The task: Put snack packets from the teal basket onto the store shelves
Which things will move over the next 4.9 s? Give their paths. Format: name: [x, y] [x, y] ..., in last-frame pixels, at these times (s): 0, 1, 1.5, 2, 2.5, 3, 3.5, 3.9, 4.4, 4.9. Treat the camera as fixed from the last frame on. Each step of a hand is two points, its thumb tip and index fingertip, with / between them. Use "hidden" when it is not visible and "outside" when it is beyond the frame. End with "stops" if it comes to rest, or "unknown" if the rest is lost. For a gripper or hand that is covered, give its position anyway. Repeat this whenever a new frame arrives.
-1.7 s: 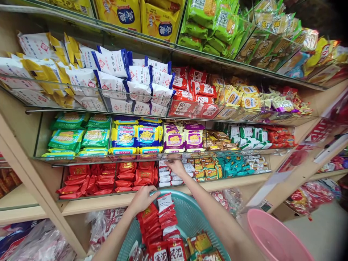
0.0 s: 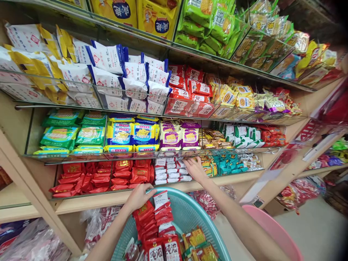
small white and red snack packet: hidden [179, 171] [182, 174] [177, 167] [175, 162] [173, 162] stops
right hand: [187, 166]/[182, 161] [181, 173]/[180, 172] [181, 177]/[184, 175] [177, 167]/[180, 166] [177, 161]/[179, 161] [173, 159]/[177, 161] [174, 157]/[178, 160] [172, 158]/[176, 160] [173, 158]/[174, 160] [175, 158]/[176, 159]

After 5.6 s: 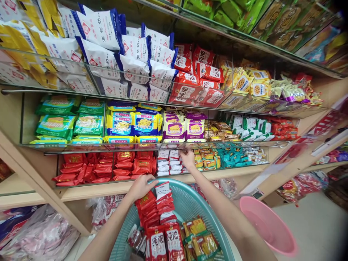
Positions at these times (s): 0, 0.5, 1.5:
teal plastic basket: [171, 232] [168, 237] outside
left hand: [158, 181]/[157, 184] [158, 181]/[157, 184] [157, 189]/[157, 183]
right hand: [180, 150]/[180, 151] [188, 166]/[188, 160] unknown

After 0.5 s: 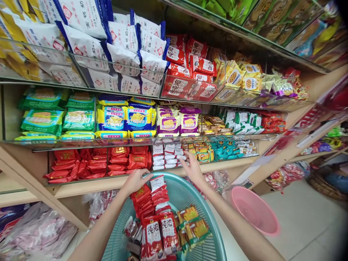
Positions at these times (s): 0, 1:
teal plastic basket: [163, 226] outside
left hand: [153, 175]/[152, 177] [151, 182]/[152, 176]

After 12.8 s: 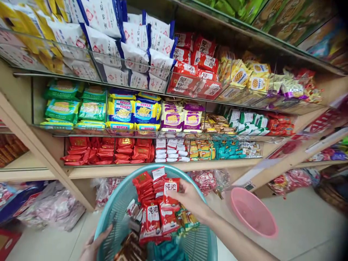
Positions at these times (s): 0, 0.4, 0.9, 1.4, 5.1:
teal plastic basket: hidden [154, 227] [155, 228] [154, 228] [169, 212]
red snack packet with white label: [171, 191] [155, 211] [152, 215] [153, 213] [165, 204]
right hand: [168, 190]/[168, 184] [154, 210]/[157, 196] [151, 212]/[154, 200] [151, 218]/[153, 191] unknown

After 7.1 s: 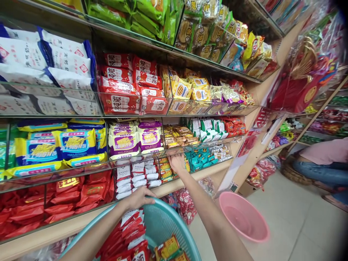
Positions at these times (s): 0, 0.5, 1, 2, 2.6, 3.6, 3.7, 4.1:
teal plastic basket: [137, 246] [137, 236] [136, 236] [135, 246] outside outside stops
small yellow and green snack packet: hidden hidden hidden [174, 157] [175, 204] [170, 241] [169, 241] [165, 245]
right hand: [169, 156]/[171, 159] [173, 154]/[175, 153] [171, 153]/[172, 153] [171, 158]/[178, 154] [170, 212]/[182, 187] [166, 241]/[174, 209] [165, 243]/[171, 209] [162, 244]/[167, 208]

